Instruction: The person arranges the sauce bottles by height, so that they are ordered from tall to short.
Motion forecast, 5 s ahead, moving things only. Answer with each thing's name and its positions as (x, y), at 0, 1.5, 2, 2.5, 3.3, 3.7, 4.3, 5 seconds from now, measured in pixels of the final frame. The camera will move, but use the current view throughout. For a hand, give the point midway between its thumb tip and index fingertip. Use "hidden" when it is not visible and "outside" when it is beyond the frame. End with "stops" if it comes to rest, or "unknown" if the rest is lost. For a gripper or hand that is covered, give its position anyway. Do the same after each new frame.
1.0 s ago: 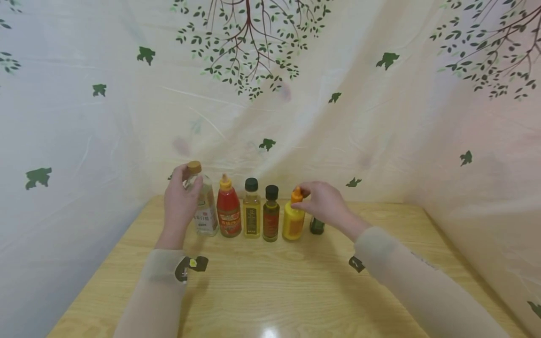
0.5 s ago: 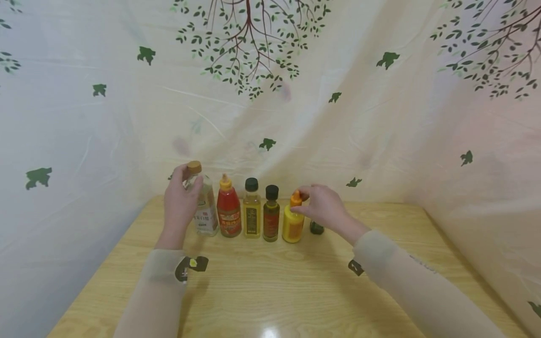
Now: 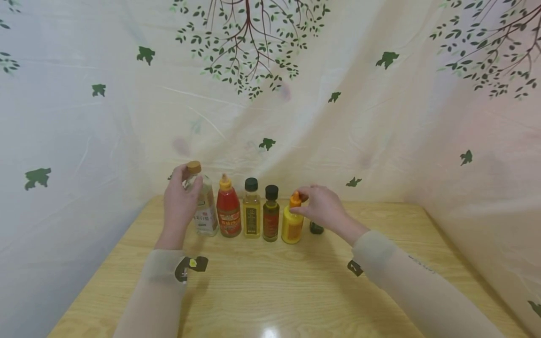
small dark green bottle: (316, 225) (316, 225) (316, 225) (316, 225) (316, 225) (316, 225) (322, 215) (321, 215)
right hand: (293, 206) (294, 197) (309, 189) (324, 191) (320, 199) (320, 203) (321, 198) (320, 198)

